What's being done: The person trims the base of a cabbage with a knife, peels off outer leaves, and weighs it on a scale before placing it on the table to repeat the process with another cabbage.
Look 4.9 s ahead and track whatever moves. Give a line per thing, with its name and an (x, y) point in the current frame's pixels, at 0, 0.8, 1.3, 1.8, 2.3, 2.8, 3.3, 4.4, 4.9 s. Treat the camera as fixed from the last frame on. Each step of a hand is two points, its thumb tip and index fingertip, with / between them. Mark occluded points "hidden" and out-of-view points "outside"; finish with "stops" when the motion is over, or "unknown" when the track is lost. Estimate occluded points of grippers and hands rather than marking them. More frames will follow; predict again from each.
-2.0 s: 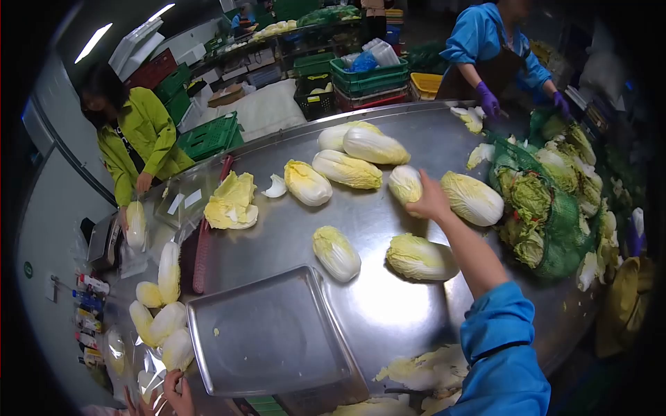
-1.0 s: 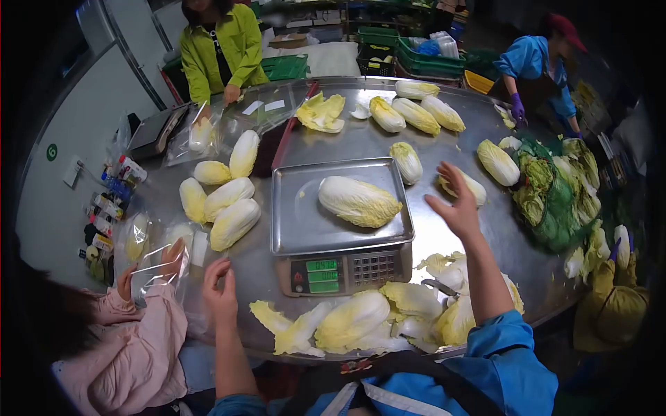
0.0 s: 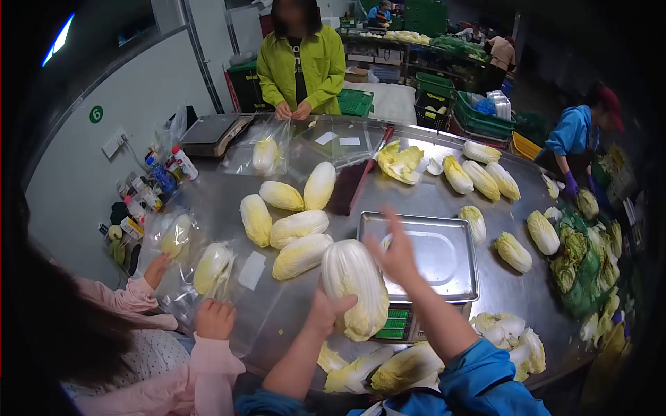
pale napa cabbage: (355, 288) (226, 207) (232, 208) stops
large napa cabbage: (542, 232) (542, 232) (542, 232) (543, 230) (514, 285) (414, 379) (435, 389) (445, 403) (479, 379)
wooden-handled knife: hidden hidden hidden hidden hidden (479, 344) (484, 338) outside (505, 334)
left hand: (353, 298)/(339, 264) (232, 208)/(212, 199) (303, 203)/(305, 186) (346, 273)/(339, 260) (486, 315)/(511, 292) (419, 388)/(416, 353) (429, 409)/(446, 364) outside/(456, 382) (473, 401)/(489, 354)
right hand: (371, 244)/(385, 206) (487, 283)/(486, 285) (527, 254)/(542, 242) (539, 242)/(549, 216) (541, 269)/(519, 266) (493, 353)/(498, 345) (498, 350)/(503, 345) (480, 414)/(492, 403) (504, 370)/(524, 343)

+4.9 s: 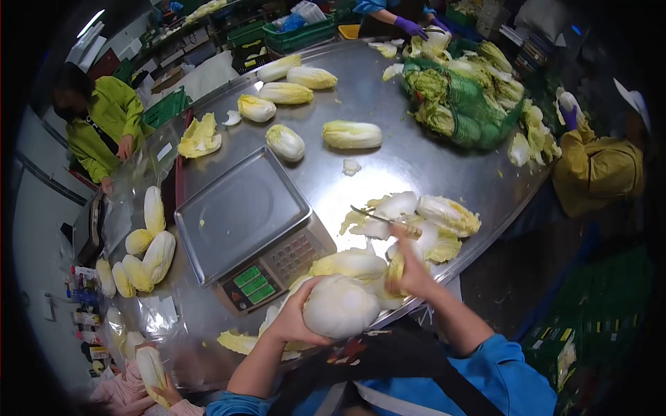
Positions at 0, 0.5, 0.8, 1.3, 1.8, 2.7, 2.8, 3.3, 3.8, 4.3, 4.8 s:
large napa cabbage: (341, 307) (382, 299) (409, 286) (448, 240) (430, 239) (386, 277) (389, 278) (402, 263) (418, 248) (458, 272) (521, 262)
left hand: (332, 342)/(330, 275) (376, 291)/(368, 264) (399, 262)/(383, 238) (348, 234)/(333, 213) (394, 300)/(369, 230) (375, 275)/(363, 241) (374, 274)/(367, 242) (371, 268)/(380, 231) (363, 245)/(378, 213) (402, 259)/(417, 230) (371, 223)/(384, 191)
right hand: (376, 279)/(387, 232) (383, 330)/(394, 270) (432, 291)/(419, 246) (486, 234)/(469, 210) (458, 259)/(435, 216) (370, 290)/(405, 239) (374, 291)/(407, 240) (385, 288)/(417, 236) (409, 277)/(442, 227) (427, 304)/(460, 254) (517, 273)/(527, 242)

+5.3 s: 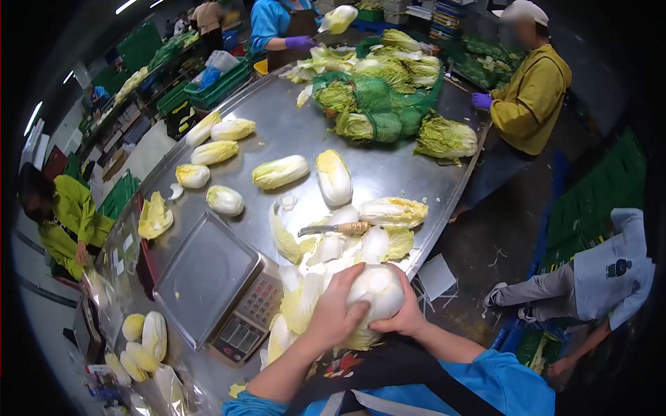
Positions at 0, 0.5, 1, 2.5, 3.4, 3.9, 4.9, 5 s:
large napa cabbage: (374, 300) (394, 276) (375, 298) (379, 307) (208, 270) (197, 280) (142, 347) (134, 329)
left hand: (368, 298)/(359, 267) (311, 257)/(303, 240) (369, 294)/(350, 261) (300, 241)/(302, 209) (343, 336)/(338, 313) (225, 379)/(220, 373) (132, 358)/(136, 343) (120, 332)/(127, 324)
right hand: (369, 325)/(386, 264) (416, 293)/(396, 239) (386, 307)/(383, 262) (397, 309)/(377, 266) (211, 294)/(175, 272) (242, 222)/(234, 199) (224, 350)/(216, 338) (239, 331)/(234, 319)

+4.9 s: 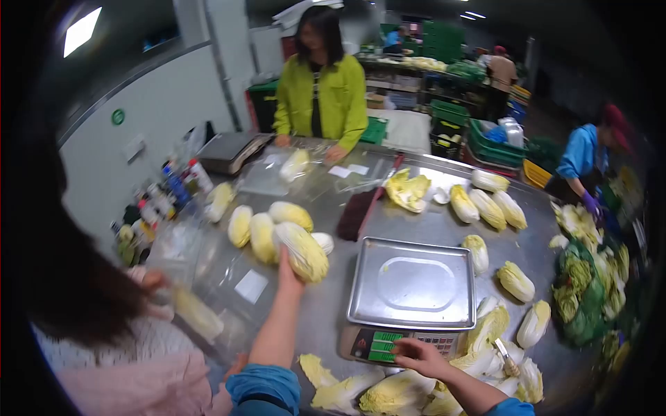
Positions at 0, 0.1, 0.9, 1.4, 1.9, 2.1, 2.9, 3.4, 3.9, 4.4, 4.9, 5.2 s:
large napa cabbage: (302, 252) (307, 228) (329, 209) stops
long napa cabbage: (487, 209) (487, 209) (487, 209) (484, 205) (486, 257) (436, 284) (442, 272) (315, 299) (323, 284) (313, 286) stops
tapered napa cabbage: (510, 209) (510, 209) (510, 209) (510, 209) (510, 209) (510, 209) (510, 209) (510, 209) (510, 209) (506, 206) (460, 256) (440, 280)
left hand: (281, 244)/(296, 239) (295, 215)/(302, 216) (339, 222)/(338, 215) (322, 275)/(320, 271) (350, 292)/(350, 287) (373, 309)/(375, 304) (360, 305)/(361, 298) (311, 288)/(308, 281) (336, 270)/(332, 256) (321, 289)/(318, 286) (348, 294)/(349, 290) (337, 317)/(338, 313)
right hand: (398, 359)/(396, 341) (421, 358)/(420, 344) (503, 248)/(511, 231) (491, 219)/(496, 203) (511, 255)/(497, 257) (462, 273)/(449, 280) (454, 298)/(467, 258) (386, 322)/(380, 313) (514, 261)/(522, 247) (508, 224)/(516, 203) (473, 279)/(476, 249) (454, 306)/(461, 271)

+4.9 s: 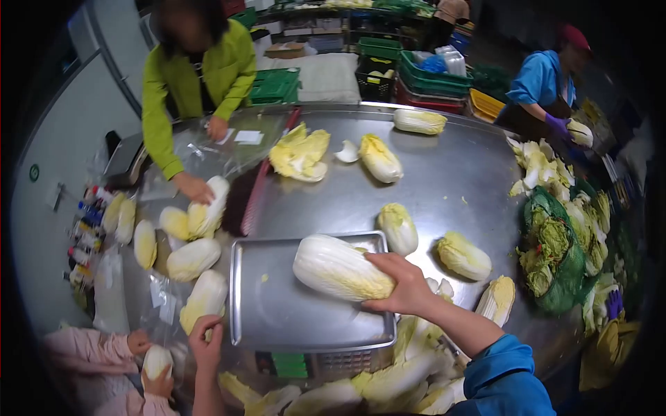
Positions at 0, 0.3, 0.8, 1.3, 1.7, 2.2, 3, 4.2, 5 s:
tapered napa cabbage: (342, 269) (314, 310) (313, 332) (319, 300) (195, 239) (211, 215) (208, 223) stops
yellow-tipped napa cabbage: (495, 303) (495, 303) (495, 303) (495, 303) (495, 303) (495, 303) (497, 311) (333, 337) (334, 413)
wooden-handled knife: (454, 352) (454, 352) (454, 352) (454, 352) (454, 352) (454, 352) (454, 352) (458, 361) (477, 358)
left hand: (217, 325)/(218, 321) (204, 359)/(203, 355) (195, 397)/(194, 391) (247, 390)/(239, 373) (169, 236)/(189, 227) (206, 198)/(196, 208) (226, 325)/(223, 310) (321, 382)/(326, 355) outside/(355, 393)
right hand: (368, 300)/(369, 256) (346, 335)/(345, 294) (397, 363)/(409, 330) (322, 320)/(323, 275) (233, 370)/(231, 329) (384, 398)/(390, 386) (501, 335)/(509, 319) (457, 382)/(462, 376) (476, 381)/(484, 370)

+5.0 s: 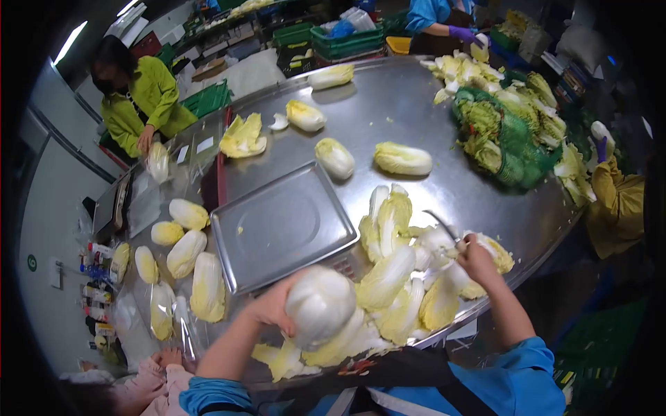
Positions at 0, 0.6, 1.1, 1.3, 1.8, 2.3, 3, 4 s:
yellow-tipped napa cabbage: (319, 305) (366, 356) (372, 365) (369, 372) (386, 324) (438, 309) (287, 222) (278, 226)
wooden-handled knife: (452, 234) (390, 370) (400, 376) (443, 313) (423, 272) stops
left hand: (293, 340)/(322, 269) (351, 387)/(357, 326) (357, 393)/(364, 337) (352, 399)/(363, 344) (378, 348)/(358, 294) (373, 286)/(364, 277) (286, 228)/(273, 214) (269, 227)/(244, 203)
right hand: (461, 254)/(464, 242) (409, 371)/(406, 358) (415, 373)/(417, 360) (443, 328)/(450, 320) (379, 354)/(408, 293) (465, 309)/(461, 272) (352, 328)/(344, 311) (374, 319)/(369, 304)

